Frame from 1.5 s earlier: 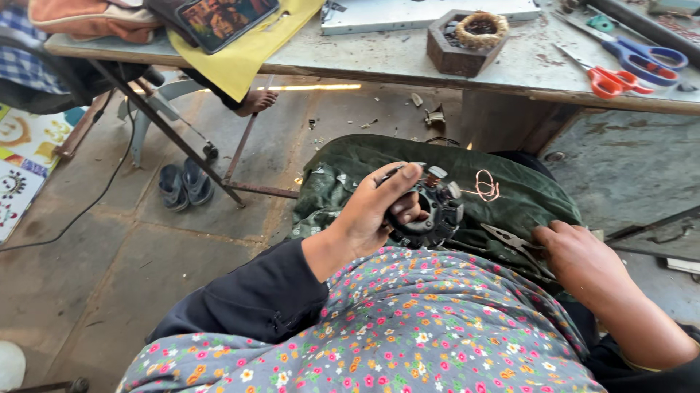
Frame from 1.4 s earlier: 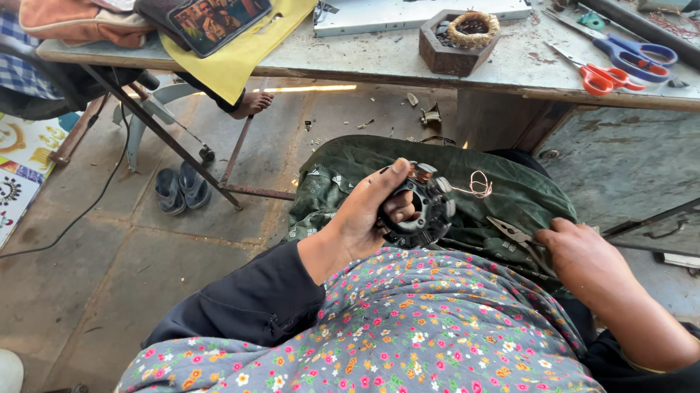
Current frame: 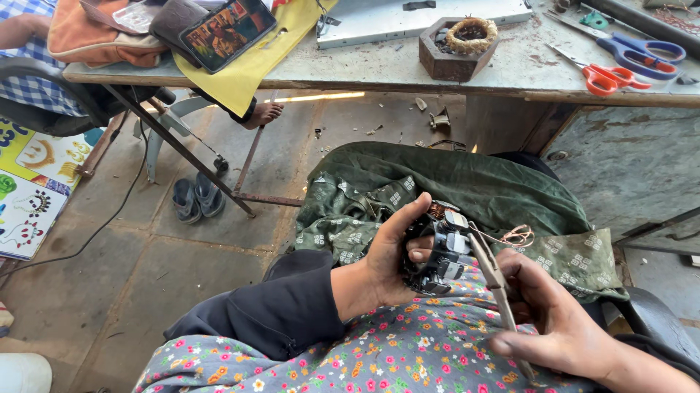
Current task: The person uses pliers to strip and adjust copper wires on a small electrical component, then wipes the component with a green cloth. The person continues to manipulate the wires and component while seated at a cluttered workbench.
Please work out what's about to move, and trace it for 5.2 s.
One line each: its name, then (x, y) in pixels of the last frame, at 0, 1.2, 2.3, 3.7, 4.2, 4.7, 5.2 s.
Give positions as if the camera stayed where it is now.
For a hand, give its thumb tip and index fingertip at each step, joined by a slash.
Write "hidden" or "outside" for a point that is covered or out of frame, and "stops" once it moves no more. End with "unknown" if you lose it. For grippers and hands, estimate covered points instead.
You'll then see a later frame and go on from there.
black stator with copper windings: (437, 249) (420, 281) (516, 217) (507, 229) (477, 265) (475, 261) (455, 268)
metal needle-nose pliers: (498, 289) (507, 296) (553, 232) (553, 241) (525, 269) (523, 274) (505, 281)
green patterned cloth: (448, 194) (448, 194) (421, 217) (345, 233) (397, 238) (391, 223) (415, 248)
left hand: (424, 195)/(429, 227) (422, 258)/(416, 256) (346, 219)/(328, 187) (283, 212)/(304, 212) (380, 282)/(425, 239) (385, 229)/(397, 207) (434, 286)/(444, 240)
right hand: (499, 339)/(491, 278) (519, 321)/(511, 309) (555, 256)/(543, 257) (562, 274)/(548, 268) (530, 303)/(521, 299) (534, 307)/(522, 302) (519, 307)/(504, 308)

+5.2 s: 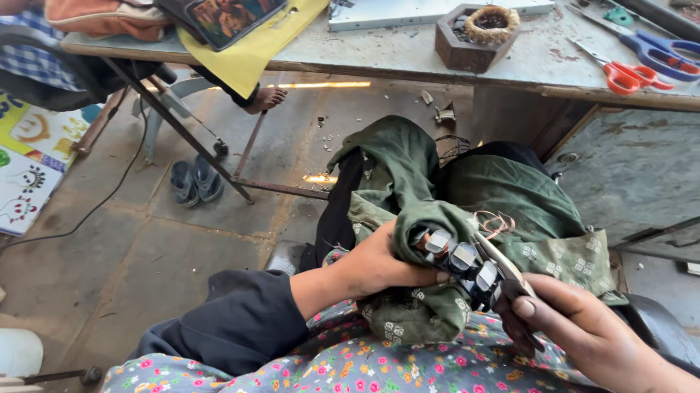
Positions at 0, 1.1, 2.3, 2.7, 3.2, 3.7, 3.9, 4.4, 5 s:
black stator with copper windings: (462, 262) (471, 238) (547, 178) (514, 177) (510, 185) (555, 185) (529, 170) (513, 178) (510, 125)
metal needle-nose pliers: (512, 278) (543, 257) (589, 188) (564, 196) (557, 205) (593, 191) (574, 188) (581, 206) (546, 204)
green patterned cloth: (427, 240) (434, 229) (481, 216) (466, 221) (460, 224) (488, 219) (465, 210) (471, 190) (453, 190)
left hand: (440, 280)/(453, 233) (453, 247)/(456, 192) (509, 174)/(526, 123) (486, 169)/(529, 145) (492, 169)/(531, 154) (513, 171)/(534, 146) (493, 163)/(527, 120) (481, 185)/(501, 121) (481, 125)/(472, 77)
right hand: (526, 305)/(509, 305) (546, 288)/(536, 284) (556, 223)/(554, 197) (538, 252)/(531, 212) (510, 270)/(524, 205) (508, 249)/(536, 210) (527, 244)/(535, 216) (540, 238)/(557, 227) (499, 232)/(514, 227)

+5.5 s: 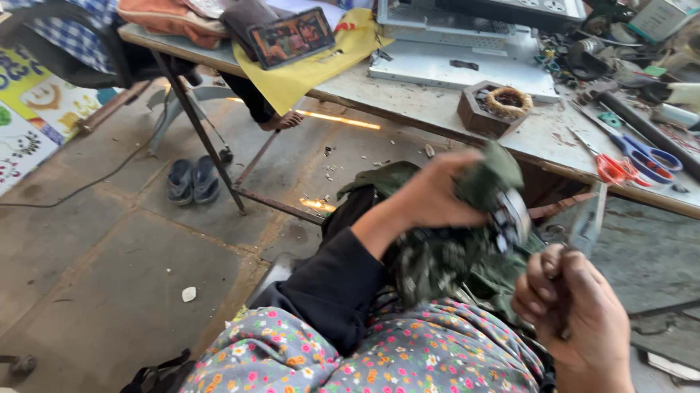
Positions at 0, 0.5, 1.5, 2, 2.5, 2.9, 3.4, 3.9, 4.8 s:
black stator with copper windings: (507, 218) (461, 174) (564, 246) (590, 247) hidden hidden hidden hidden (510, 265)
metal needle-nose pliers: (584, 235) (587, 229) (580, 233) (608, 229) hidden hidden hidden hidden (540, 245)
green patterned cloth: (451, 240) (424, 217) (486, 259) (493, 257) (478, 271) (478, 274) (476, 272) (475, 273) (444, 267)
left hand: (483, 220)/(497, 180) (445, 171)/(455, 139) (480, 235)/(476, 200) (322, 314)/(304, 303) (340, 335)/(324, 316) (336, 342)/(324, 319) (301, 342)/(293, 316) (266, 330)/(260, 305) (481, 264)/(469, 226)
right hand: (573, 258)/(554, 272) (571, 255)/(552, 267) (557, 253)/(555, 237) (582, 251)/(578, 240) (560, 264)/(547, 254) (570, 271)/(552, 266) (572, 274)/(555, 264) (568, 277)/(550, 263) (494, 265)/(509, 240)

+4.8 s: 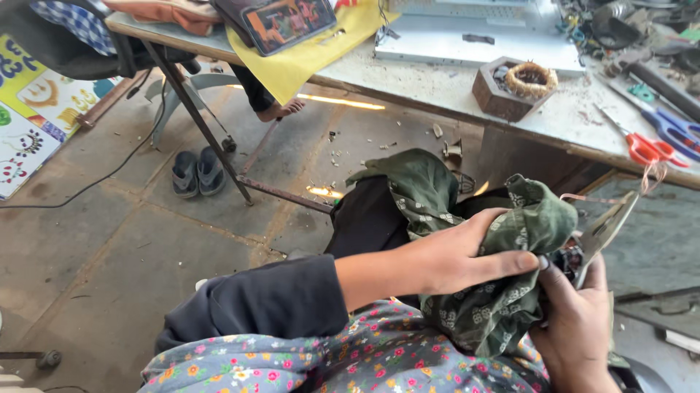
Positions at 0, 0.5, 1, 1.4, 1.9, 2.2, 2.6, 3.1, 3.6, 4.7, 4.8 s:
black stator with copper windings: (564, 260) (557, 238) (557, 232) (526, 251) (508, 259) (508, 261) (500, 255) (438, 205) (447, 213) (493, 245) (500, 244)
metal needle-nose pliers: (598, 235) (591, 231) (609, 231) (596, 234) (574, 234) (569, 241) (558, 240) (505, 246) (519, 242) (543, 248) (552, 248)
green patterned cloth: (487, 262) (495, 253) (487, 244) (415, 232) (369, 227) (437, 249) (447, 236) (404, 232) (405, 233) (447, 253) (447, 255)
left hand: (538, 264)/(514, 216) (474, 212)/(481, 199) (462, 210)/(454, 191) (349, 186)/(335, 178) (246, 135)/(270, 135) (431, 233)/(450, 222) (469, 266)/(472, 228) (383, 210)/(400, 199) (337, 179)/(426, 174) (465, 273)/(460, 212) (462, 275)/(465, 221)
right hand: (544, 258)/(560, 229) (548, 247)/(555, 228) (567, 242)/(570, 236) (548, 250)/(558, 238) (525, 258)/(537, 237) (512, 266)/(530, 238) (501, 268)/(518, 234) (502, 263)/(484, 241) (508, 260)/(492, 234) (496, 278)/(519, 246) (499, 275)/(523, 245)

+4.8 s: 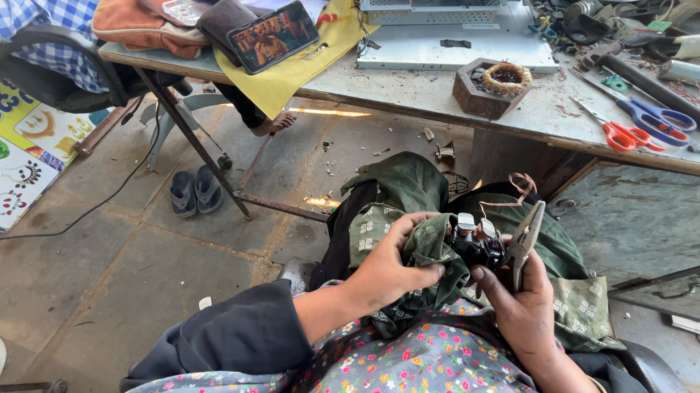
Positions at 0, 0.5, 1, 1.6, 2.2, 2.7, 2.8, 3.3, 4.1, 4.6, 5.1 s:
black stator with copper windings: (474, 242) (426, 236) (427, 243) (433, 242) (420, 211) (422, 206) (422, 207) (431, 212) (430, 217) stops
metal needle-nose pliers: (523, 242) (494, 260) (463, 274) (460, 293) (477, 275) (474, 273) (474, 274) (479, 277) (475, 277) (476, 278) (468, 272)
green patterned cloth: (424, 257) (407, 248) (398, 242) (407, 235) (413, 242) (409, 243) (410, 243) (409, 245) (411, 245) (408, 246) (399, 249)
left hand: (439, 274)/(439, 222) (401, 239)/(392, 213) (400, 256)/(392, 238) (393, 256)/(399, 245) (386, 218)/(386, 183) (410, 221)/(399, 198) (411, 222)/(394, 201) (414, 232)/(399, 206) (399, 235)/(397, 205) (398, 235)/(395, 204) (413, 237)/(400, 209)
right hand: (477, 273)/(496, 241) (476, 276)/(468, 242) (461, 301)/(447, 276) (469, 318)/(437, 287) (481, 301)/(449, 293) (483, 286)/(439, 270) (483, 288)/(438, 270) (493, 289)/(441, 273) (486, 297)/(441, 276) (484, 296)/(446, 275) (473, 287)/(437, 284)

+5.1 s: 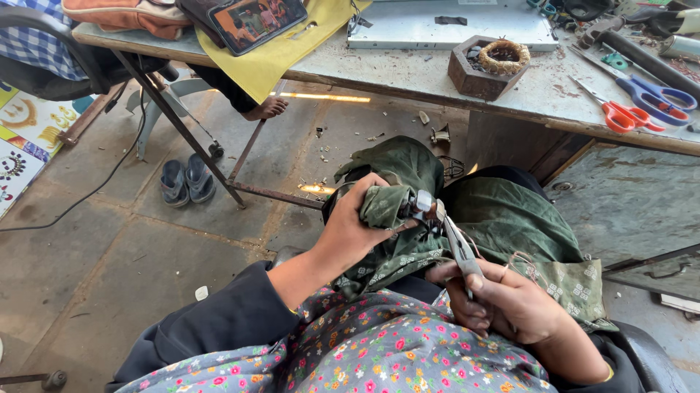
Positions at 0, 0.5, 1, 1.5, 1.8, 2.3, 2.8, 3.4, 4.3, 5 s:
black stator with copper windings: (422, 210) (422, 226) (391, 175) (391, 174) (423, 197) (428, 187) (420, 186) (418, 229) (392, 161) (477, 236)
metal needle-nose pliers: (466, 262) (488, 246) (483, 249) (472, 265) (475, 261) (485, 246) (474, 249) (525, 238) (514, 260) (514, 260)
green patterned cloth: (396, 240) (388, 243) (394, 223) (396, 229) (405, 234) (409, 233) (402, 229) (392, 240) (395, 220) (434, 252)
left hand: (410, 228)/(397, 199) (408, 231)/(408, 205) (384, 183)/(374, 169) (386, 180)/(383, 170) (412, 201)/(410, 183) (410, 194)/(416, 192) (399, 195)/(387, 170) (402, 232)/(405, 206) (377, 168)/(378, 170) (452, 240)/(456, 227)
right hand: (471, 278)/(434, 275) (487, 268)/(461, 272) (486, 257)/(443, 253) (474, 270)/(428, 265) (480, 267)/(430, 261) (492, 257)/(473, 278) (478, 259)/(467, 284) (533, 250)/(513, 271) (527, 297)/(507, 280) (530, 239)/(516, 229)

